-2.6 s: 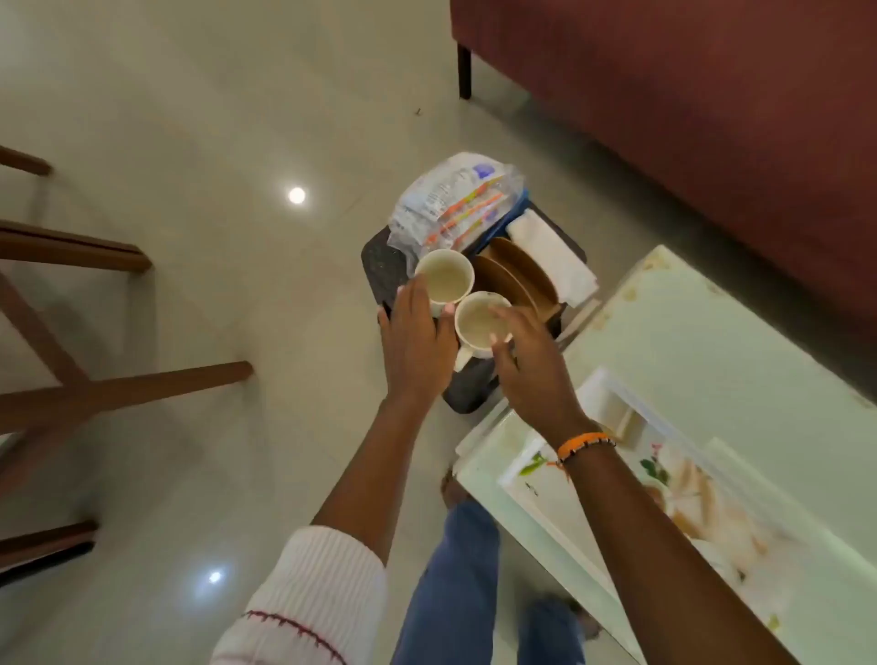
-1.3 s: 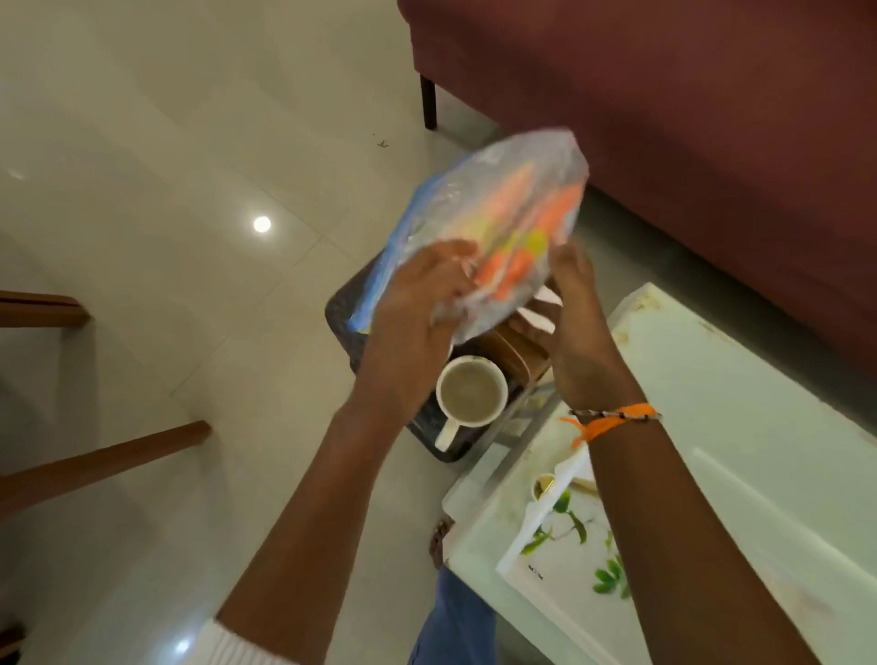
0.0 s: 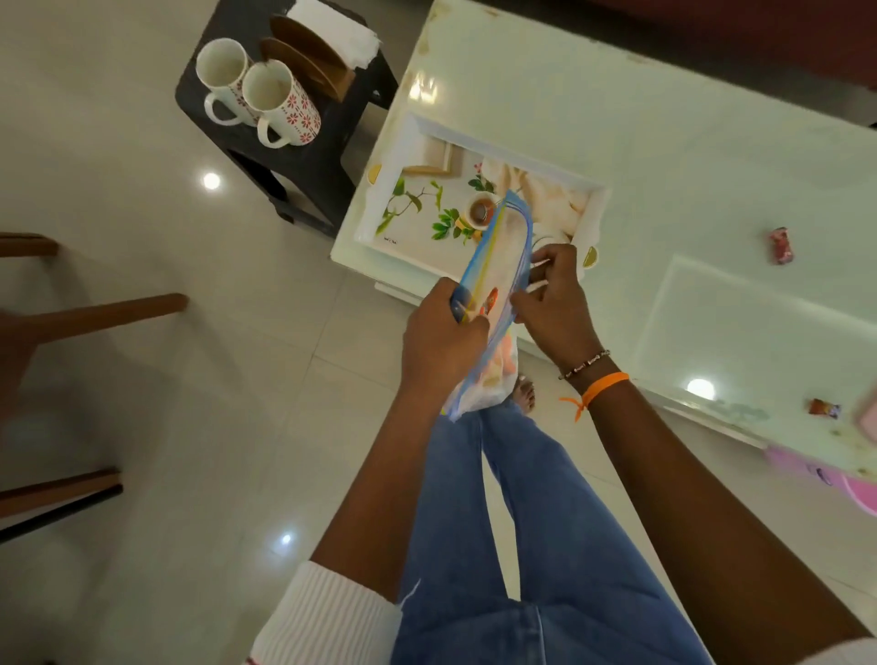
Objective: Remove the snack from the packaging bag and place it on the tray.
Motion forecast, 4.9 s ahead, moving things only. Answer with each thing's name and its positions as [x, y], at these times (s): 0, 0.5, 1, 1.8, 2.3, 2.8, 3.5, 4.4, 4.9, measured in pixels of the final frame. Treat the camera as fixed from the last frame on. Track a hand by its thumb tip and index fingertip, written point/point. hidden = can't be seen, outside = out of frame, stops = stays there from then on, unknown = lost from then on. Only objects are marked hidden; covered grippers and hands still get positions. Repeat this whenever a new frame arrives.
clear zip bag with blue seal: [491, 308] [467, 299] [414, 328] [468, 268] [479, 278] [472, 290] [445, 333] [462, 307] [470, 313]
orange Kurkure snack packet: hidden hidden hidden [595, 215] [581, 228] stops
left hand: [469, 322]/[465, 316] [417, 295]/[422, 328] [364, 322]/[360, 354] [445, 263]/[439, 289] [485, 279]/[482, 302] [474, 297]/[465, 323] [404, 340]/[403, 371] [439, 314]/[436, 335] [455, 317]/[450, 335]
right hand: [508, 288]/[529, 263] [444, 319]/[436, 315] [379, 336]/[382, 348] [578, 248]/[591, 216] [578, 277]/[568, 268] [559, 244]/[548, 225] [414, 319]/[414, 314] [563, 293]/[574, 288] [523, 287]/[517, 267]

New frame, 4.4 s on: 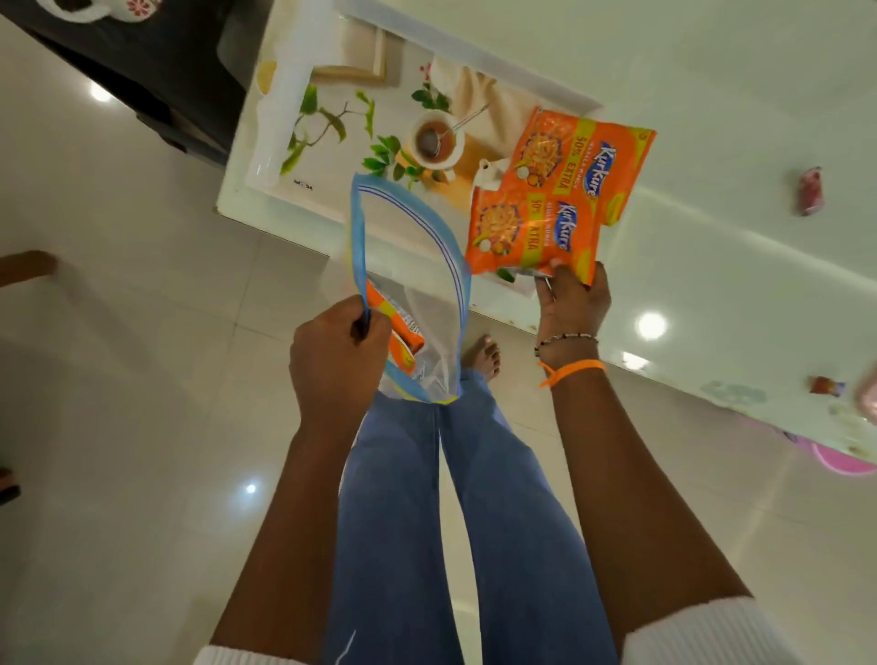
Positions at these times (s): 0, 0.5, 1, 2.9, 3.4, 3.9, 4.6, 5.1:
clear zip bag with blue seal: [407, 295] [419, 302] [394, 320] [355, 215] [340, 266] [323, 347] [327, 303] [337, 298]
orange Kurkure snack packet: [534, 230] [518, 240] [527, 238] stops
orange Kurkure snack packet: hidden hidden hidden hidden [327, 288] [314, 321] [428, 216] [405, 213]
left hand: [372, 308]/[369, 342] [397, 311]/[390, 337] [358, 339]/[344, 376] [323, 207]/[325, 247] [306, 277]/[300, 326] [281, 361]/[273, 412] [262, 329]/[265, 355] [266, 323]/[272, 353]
right hand: [547, 264]/[563, 259] [492, 255]/[484, 226] [433, 236]/[428, 243] unknown

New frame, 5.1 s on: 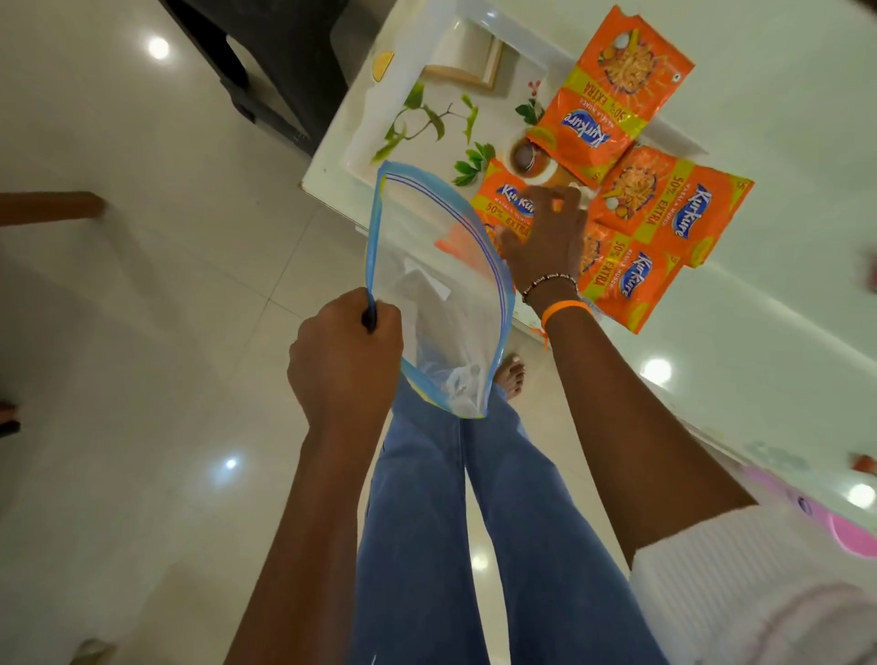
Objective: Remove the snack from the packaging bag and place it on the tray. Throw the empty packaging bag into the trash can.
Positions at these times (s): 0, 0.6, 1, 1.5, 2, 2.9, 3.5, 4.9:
clear zip bag with blue seal: [438, 295] [452, 292] [449, 270] [528, 282] [619, 293] [736, 292] [823, 334] outside
left hand: [366, 307]/[364, 338] [383, 294]/[378, 330] [383, 219]/[401, 261] [451, 245]/[466, 250] [579, 283]/[607, 183] [723, 265]/[731, 272] [849, 273]/outside outside
right hand: [506, 227]/[523, 197] [566, 279]/[562, 231] [473, 348]/[479, 328] [593, 301]/[610, 276] [713, 344]/[761, 286] [776, 330]/[803, 301] outside outside

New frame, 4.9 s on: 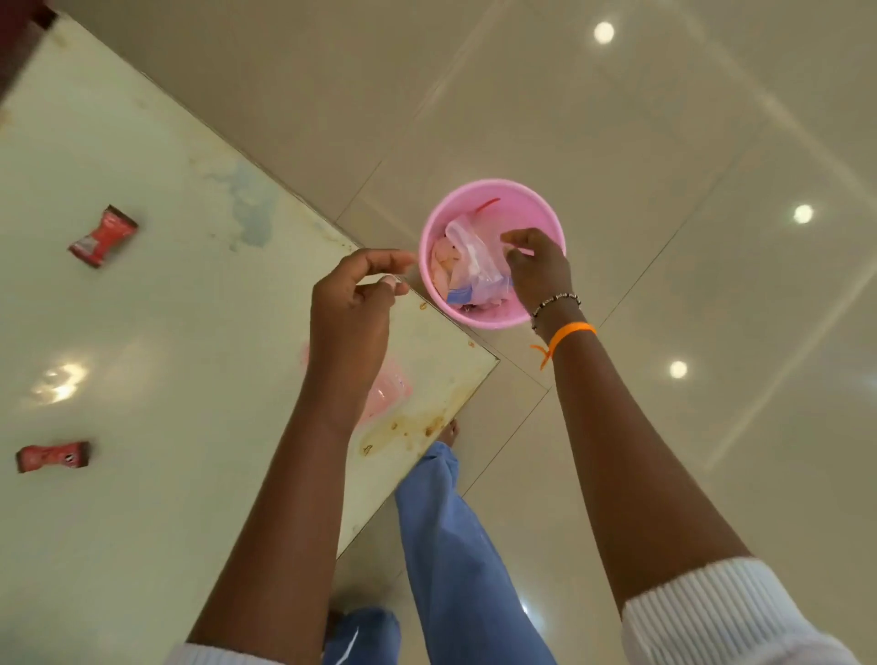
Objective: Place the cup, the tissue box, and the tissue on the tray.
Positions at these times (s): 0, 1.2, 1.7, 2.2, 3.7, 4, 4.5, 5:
left hand: [386, 281]/[417, 257] outside outside outside outside outside outside outside
right hand: [515, 250]/[504, 237] outside outside outside outside outside outside outside

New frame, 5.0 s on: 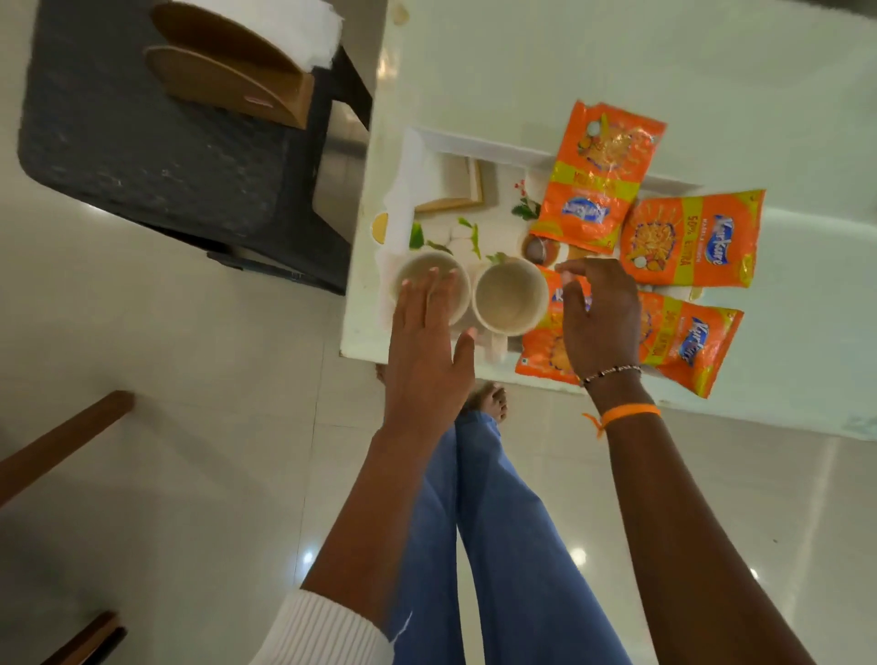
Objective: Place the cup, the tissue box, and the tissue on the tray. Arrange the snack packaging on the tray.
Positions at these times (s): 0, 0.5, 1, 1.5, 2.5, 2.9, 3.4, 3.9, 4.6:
brown wooden tissue holder: [230, 71] [230, 71] [275, 92] [468, 221] [470, 250] stops
folded white tissues: [281, 27] [281, 27] [281, 27] [281, 27] [281, 27] [264, 16] [391, 169] [488, 221] [489, 232]
left hand: [468, 329]/[449, 269] [229, 182]/[189, 134] [226, 188]/[203, 149] [397, 220]/[386, 189] [300, 147]/[307, 129] [240, 98]/[254, 92] [310, 145]/[315, 130] [420, 212]/[428, 172] [493, 235]/[505, 203]
right hand: [573, 281]/[563, 265] [248, 98]/[259, 32] [293, 110]/[311, 54] [499, 243]/[501, 194] [340, 88]/[343, 66] [283, 36]/[311, 44] [419, 163]/[409, 134] [531, 231]/[539, 213] [595, 253]/[591, 196]

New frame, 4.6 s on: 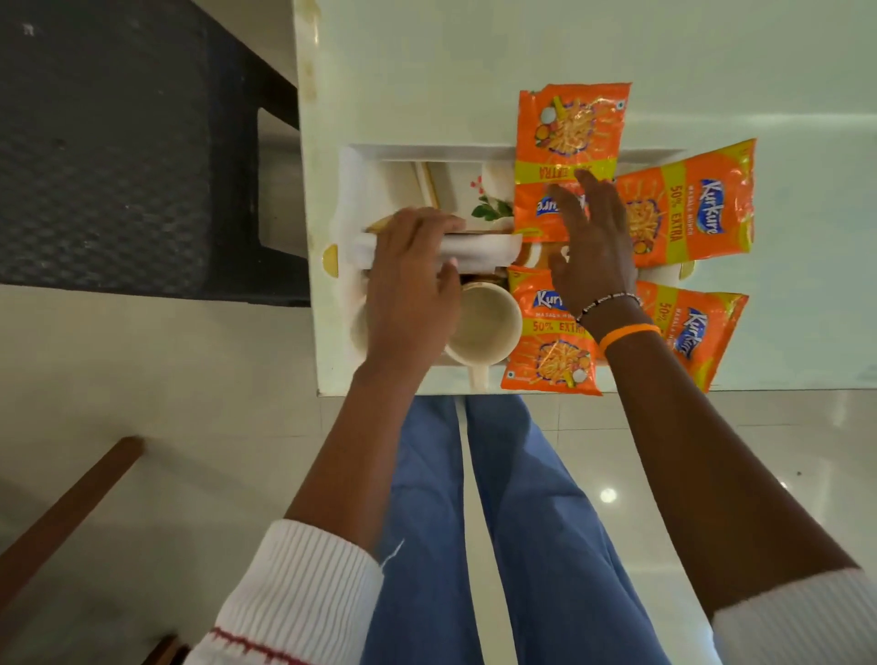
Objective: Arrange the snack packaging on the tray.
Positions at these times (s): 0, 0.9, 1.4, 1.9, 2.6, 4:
orange Kurkure snack packet: [685, 329] [685, 329] [662, 322] [660, 306] outside outside
orange Kurkure snack packet: [554, 332] [548, 327] [542, 323] [544, 318] [789, 193] [789, 193]
white tray with tea print: [510, 261] [510, 261] [510, 261] [510, 261] [510, 258] [783, 125]
left hand: [446, 261]/[454, 223] [597, 367]/[606, 303] [593, 356]/[584, 295] [602, 346]/[591, 290] [360, 362]/[367, 351] [591, 250]/[603, 228]
right hand: [567, 249]/[553, 186] [614, 250]/[627, 185] [618, 334]/[630, 284] [646, 330]/[643, 291] [622, 364]/[641, 368] [839, 244]/[827, 229]

